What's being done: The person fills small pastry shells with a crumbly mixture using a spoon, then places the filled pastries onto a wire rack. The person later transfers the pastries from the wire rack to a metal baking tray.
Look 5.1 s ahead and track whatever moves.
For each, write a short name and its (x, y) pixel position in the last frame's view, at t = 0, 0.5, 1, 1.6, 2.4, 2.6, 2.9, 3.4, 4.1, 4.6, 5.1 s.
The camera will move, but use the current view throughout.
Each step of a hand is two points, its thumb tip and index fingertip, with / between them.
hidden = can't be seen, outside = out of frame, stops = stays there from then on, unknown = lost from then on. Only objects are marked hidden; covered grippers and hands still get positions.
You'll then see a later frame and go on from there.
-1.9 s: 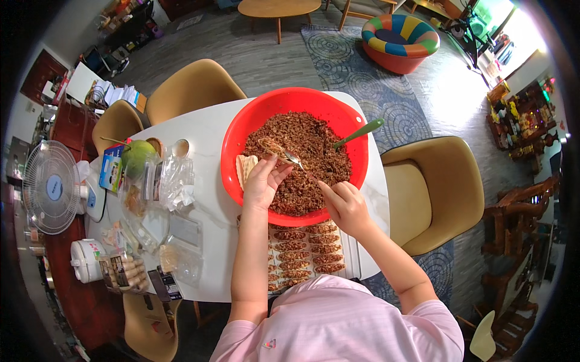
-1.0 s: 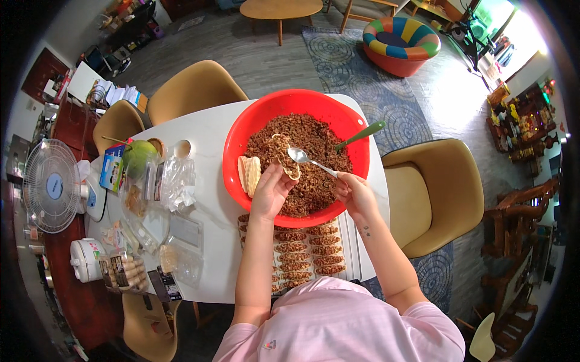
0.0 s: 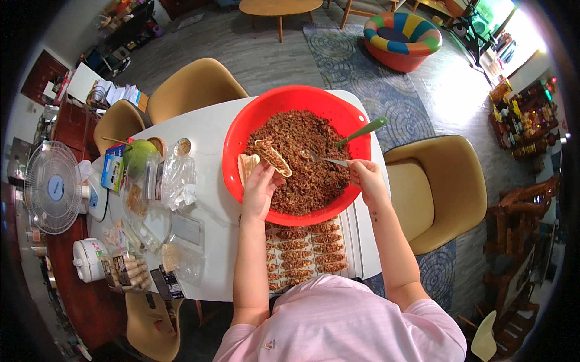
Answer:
metal spoon: (328, 160) (305, 171) (309, 167) (306, 163) (313, 149) (319, 140) (315, 145) (317, 143) (321, 164) (321, 172) (335, 155)
boat-shaped pastry shell: (273, 158) (285, 156) (288, 156) (290, 162) (292, 162) (294, 164) (294, 165) (295, 169) (288, 161) (288, 160) (283, 159)
left hand: (271, 168)/(272, 157) (278, 162)/(284, 158) (284, 165)/(287, 155) (288, 171)/(287, 156) (284, 174)/(291, 157) (286, 176)/(293, 158) (285, 179)/(293, 162) (287, 181)/(295, 165) (281, 173)/(286, 159) (282, 172)/(286, 161) (278, 170)/(282, 156)
right hand: (352, 162)/(345, 164) (333, 200)/(324, 187) (335, 179)/(331, 173) (333, 172)/(329, 169) (342, 159)/(345, 163) (346, 152)/(348, 156) (345, 153)/(353, 159) (348, 150)/(353, 155) (352, 169)/(359, 176) (354, 174)/(352, 178) (367, 163)/(359, 164)

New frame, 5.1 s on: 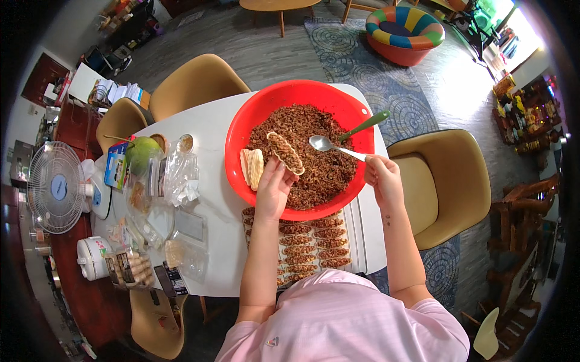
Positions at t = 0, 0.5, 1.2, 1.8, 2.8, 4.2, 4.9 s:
metal spoon: (338, 149) (336, 162) (311, 165) (310, 165) (321, 152) (341, 178) hidden
boat-shaped pastry shell: (285, 154) (265, 160) (292, 155) (290, 152) (289, 154) (297, 186) (333, 238)
left hand: (281, 164)/(284, 151) (262, 170)/(266, 157) (281, 163)/(286, 156) (289, 164)/(288, 150) (284, 167)/(288, 150) (295, 198)/(293, 167) (307, 235)/(306, 208)
right hand: (370, 157)/(362, 158) (351, 161)/(345, 165) (337, 189)/(330, 175) (340, 176)/(336, 169) (350, 161)/(351, 164) (340, 197)/(344, 179) (348, 250)/(352, 234)

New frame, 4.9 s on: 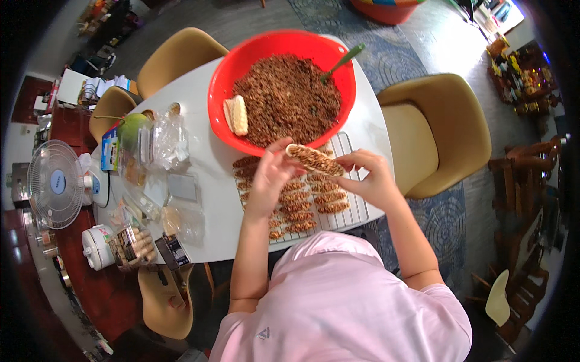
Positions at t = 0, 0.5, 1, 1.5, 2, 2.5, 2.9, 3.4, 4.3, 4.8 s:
metal spoon: hidden hidden hidden hidden hidden hidden (329, 123) (326, 75) (311, 80) (301, 82)
boat-shaped pastry shell: (315, 160) (339, 222) (336, 217) stops
boat-shaped pastry shell: hidden hidden hidden hidden hidden (231, 111) (227, 112) (235, 120) (255, 110) (275, 96)
left hand: (290, 165)/(287, 139) (256, 162)/(256, 145) (258, 166)/(259, 151) (259, 157)/(262, 144) (253, 146)/(253, 136) (241, 123)/(228, 113) (234, 121)/(222, 114) (237, 130)/(236, 117) (254, 119)/(259, 110) (274, 103)/(277, 95)
right hand: (337, 180)/(340, 163) (354, 227)/(351, 218) (350, 222)/(349, 211) (349, 223)/(354, 208) (349, 225)/(354, 210) (365, 163)/(370, 151) (332, 126)/(332, 124) (329, 63)/(330, 64) (314, 74)/(314, 80) (315, 82)/(312, 82)

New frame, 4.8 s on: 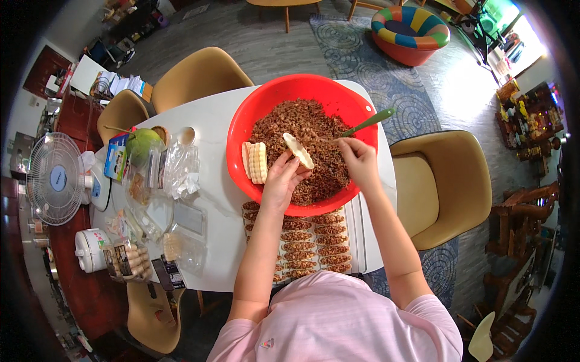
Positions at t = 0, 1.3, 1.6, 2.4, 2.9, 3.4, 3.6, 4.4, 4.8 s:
metal spoon: (326, 140) (327, 144) (326, 140) (310, 156) (312, 157) (324, 141) (322, 147) (327, 148) (326, 155)
boat-shaped pastry shell: (298, 151) (275, 158) (281, 151) (289, 141) (290, 141) (295, 143) stops
left hand: (297, 159)/(300, 149) (269, 168)/(274, 155) (277, 161)/(281, 148) (285, 147)/(289, 139) (291, 151)/(291, 138) (290, 155)/(292, 139) (291, 156)/(293, 139) (289, 152)/(290, 138) (290, 155)/(294, 142)
right hand: (340, 143)/(337, 142) (337, 142)/(336, 145) (343, 139)/(337, 142) (329, 181)/(324, 167) (335, 171)/(331, 165) (350, 152)/(341, 151) (344, 158)/(342, 161) (356, 157)/(350, 157) (355, 161)/(348, 162)

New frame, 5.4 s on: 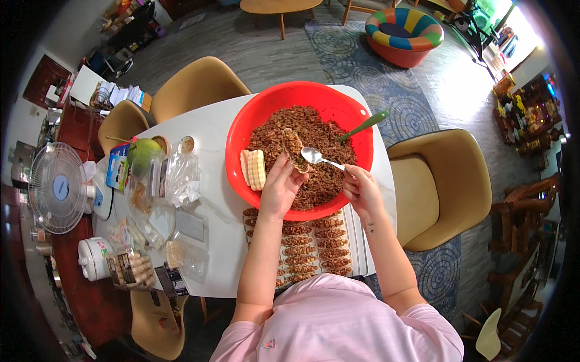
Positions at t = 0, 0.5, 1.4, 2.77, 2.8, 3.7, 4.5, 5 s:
metal spoon: (324, 160) (331, 152) (322, 137) (338, 151) (344, 159) hidden hidden hidden
boat-shaped pastry shell: (295, 151) (302, 155) (308, 165) (300, 165) (298, 166) (310, 179) (361, 222) (350, 211)
left hand: (289, 164)/(293, 150) (294, 167)/(300, 150) (300, 175)/(297, 158) (291, 177)/(293, 157) (290, 177)/(292, 157) (308, 188)/(303, 165) (287, 174)/(282, 173) (279, 186)/(274, 180)
right hand: (350, 166)/(356, 177) (355, 161)/(355, 167) (353, 141)/(346, 143) (361, 157)/(357, 160) (361, 159)/(358, 161) (325, 199)/(333, 190) (358, 234)/(363, 234) (347, 224)/(353, 222)

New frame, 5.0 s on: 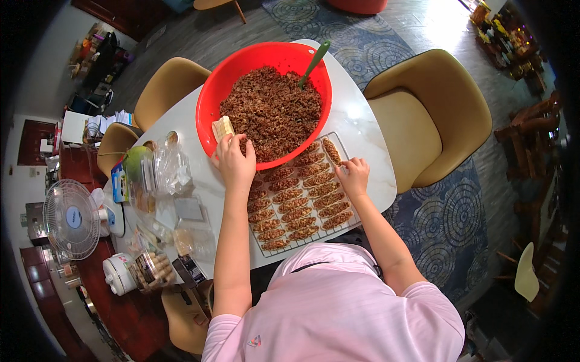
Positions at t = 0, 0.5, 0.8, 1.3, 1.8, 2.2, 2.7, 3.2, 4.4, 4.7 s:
metal spoon: hidden hidden hidden hidden hidden (305, 113) (302, 88) (284, 78) (263, 94) (252, 105)
boat-shaped pastry shell: hidden hidden hidden hidden (220, 130) (217, 130) (214, 133) (220, 140) (247, 111) (248, 110)
left hand: (249, 143)/(243, 139) (253, 137)/(248, 139) (255, 136)/(251, 137) (240, 132)/(230, 121) (231, 139)/(220, 132) (232, 140)/(216, 122) (221, 138)/(211, 130) (217, 149)/(222, 140) (247, 116)/(250, 109) (245, 116)/(251, 109)
right hand: (337, 168)/(343, 165) (337, 171)/(342, 167) (336, 170)/(344, 167) (341, 167)/(348, 163) (355, 132)/(356, 130) (306, 119)/(307, 111) (310, 90)/(315, 93) (288, 77)/(290, 76) (275, 93)/(278, 95) (271, 114)/(266, 105)

